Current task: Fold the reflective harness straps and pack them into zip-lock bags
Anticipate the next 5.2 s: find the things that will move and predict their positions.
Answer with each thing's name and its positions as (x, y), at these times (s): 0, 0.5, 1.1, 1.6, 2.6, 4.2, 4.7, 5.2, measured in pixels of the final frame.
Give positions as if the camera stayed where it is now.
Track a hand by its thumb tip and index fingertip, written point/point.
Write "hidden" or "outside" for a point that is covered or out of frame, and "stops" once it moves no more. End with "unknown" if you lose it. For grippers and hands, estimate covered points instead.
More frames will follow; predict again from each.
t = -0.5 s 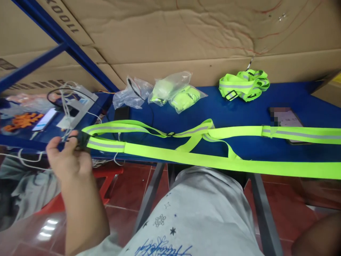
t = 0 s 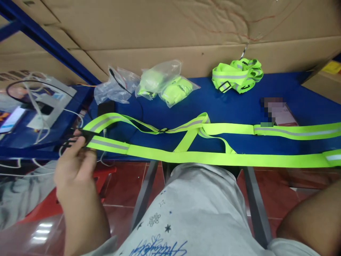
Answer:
neon green reflective harness: (197, 139) (192, 133) (197, 125) (199, 125) (198, 125) (189, 122) (187, 125) (189, 125)
left hand: (88, 138)/(83, 141) (113, 108)/(96, 107) (180, 97)/(194, 81) (188, 102)/(198, 89) (201, 113)/(200, 77) (181, 97)/(192, 98) (191, 99)/(194, 103) (198, 107)/(189, 99)

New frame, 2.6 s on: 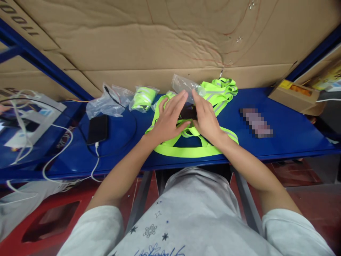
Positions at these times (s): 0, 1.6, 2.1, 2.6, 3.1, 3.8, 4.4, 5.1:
neon green reflective harness: (189, 132) (181, 130) (179, 133) (181, 133) (184, 137) (184, 141) (181, 144) (185, 139)
left hand: (190, 122)/(188, 94) (173, 110)/(182, 110) (181, 111)/(184, 114) (187, 117)/(180, 111) (187, 121)/(177, 114) (194, 125)/(191, 119) (159, 91)/(175, 110) (184, 107)/(187, 106)
right hand: (195, 115)/(189, 92) (208, 97)/(192, 106) (193, 115)/(191, 116) (192, 107)/(187, 111) (198, 108)/(181, 119) (188, 118)/(193, 119) (218, 134)/(193, 132) (192, 102)/(188, 105)

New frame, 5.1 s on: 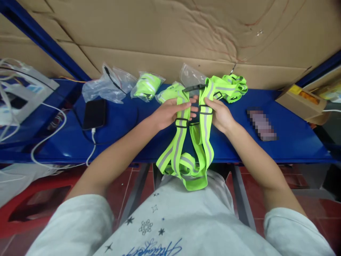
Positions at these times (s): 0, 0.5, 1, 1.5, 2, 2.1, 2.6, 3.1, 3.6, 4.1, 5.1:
neon green reflective harness: (189, 135) (191, 133) (191, 134) (190, 138) (193, 135) (193, 136) (193, 134) (193, 132) (199, 120) (193, 131) (188, 132)
left hand: (194, 101)/(195, 100) (196, 112)/(194, 112) (200, 111)/(200, 109) (202, 119)/(200, 118) (202, 119)/(205, 122) (200, 118)/(205, 124) (193, 103)/(198, 106) (199, 113)/(201, 111) (201, 122)/(210, 124) (194, 102)/(203, 111) (198, 113)/(206, 122)
right hand: (203, 97)/(197, 99) (197, 103)/(196, 109) (202, 102)/(194, 99) (198, 106)/(202, 105) (197, 107)/(200, 101) (198, 110)/(197, 102) (200, 117)/(189, 101) (196, 118)/(195, 105) (205, 105)/(207, 92) (204, 121)/(193, 106) (200, 116)/(188, 107)

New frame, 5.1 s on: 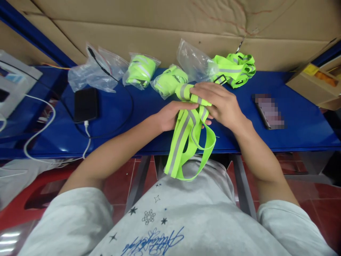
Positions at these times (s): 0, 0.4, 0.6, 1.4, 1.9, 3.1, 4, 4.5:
neon green reflective harness: (189, 122) (187, 114) (190, 118) (193, 118) (193, 111) (191, 107) (199, 104) (188, 90)
left hand: (200, 99)/(209, 110) (198, 96)/(205, 101) (201, 110)/(206, 110) (193, 92)/(199, 97) (195, 112)/(201, 103) (191, 85)/(200, 93) (206, 112)/(206, 99) (194, 87)/(195, 87)
right hand: (202, 103)/(188, 93) (207, 100)/(197, 79) (200, 102)/(197, 90) (197, 100)/(187, 96) (197, 104)/(193, 88) (194, 104)/(188, 90) (197, 94)/(197, 81) (207, 83)/(197, 81)

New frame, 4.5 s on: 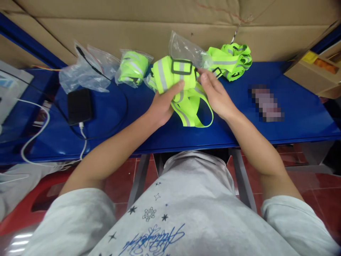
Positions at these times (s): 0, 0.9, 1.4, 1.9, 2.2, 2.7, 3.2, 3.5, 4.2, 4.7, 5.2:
neon green reflective harness: (180, 85) (174, 84) (184, 96) (189, 100) (190, 91) (181, 100) (185, 93) (189, 93) (260, 41) (225, 107) (218, 122)
clear zip-lock bag: (186, 49) (186, 49) (186, 49) (186, 49) (186, 49) (186, 49) (186, 49) (186, 49) (186, 29) (184, 119) (175, 119)
left hand: (185, 81)/(187, 82) (187, 84)/(184, 83) (195, 101)/(198, 95) (197, 110)/(199, 99) (188, 93)/(195, 89) (180, 79)/(185, 88) (186, 104)/(191, 82) (193, 107)/(189, 65) (177, 13)/outside (187, 129)/(203, 110) (196, 132)/(193, 106)
right hand: (199, 76)/(189, 75) (181, 104)/(183, 99) (191, 90)/(190, 73) (188, 98)/(189, 78) (189, 94)/(195, 68) (183, 116)/(174, 101) (187, 94)/(179, 86) (184, 101)/(181, 88) (258, 35)/(251, 31) (221, 105)/(220, 98) (210, 119)/(211, 112)

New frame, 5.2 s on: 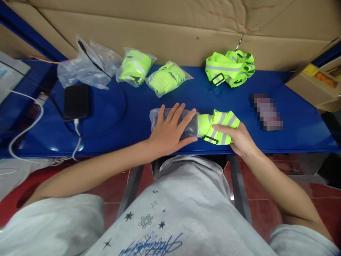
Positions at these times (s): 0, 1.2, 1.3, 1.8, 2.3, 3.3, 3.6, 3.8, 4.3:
neon green reflective harness: (218, 127) (204, 112) (203, 112) (200, 117) (199, 113) (195, 122) (194, 120) (188, 115) (184, 117)
clear zip-lock bag: (175, 122) (167, 112) (167, 113) (169, 114) (168, 111) (168, 113) (168, 112) (164, 110) (165, 109)
left hand: (195, 136)/(194, 109) (195, 130)/(195, 87) (195, 131)/(196, 89) (196, 135)/(196, 99) (194, 132)/(196, 95) (188, 130)/(202, 97) (190, 129)/(203, 97) (191, 125)/(199, 86) (190, 131)/(208, 98)
right hand: (211, 125)/(212, 117) (206, 104)/(201, 95) (205, 102)/(202, 93) (197, 112)/(195, 108) (199, 97)/(200, 98) (188, 112)/(190, 115) (192, 109)/(194, 104) (186, 100)/(190, 104) (185, 118)/(190, 110)

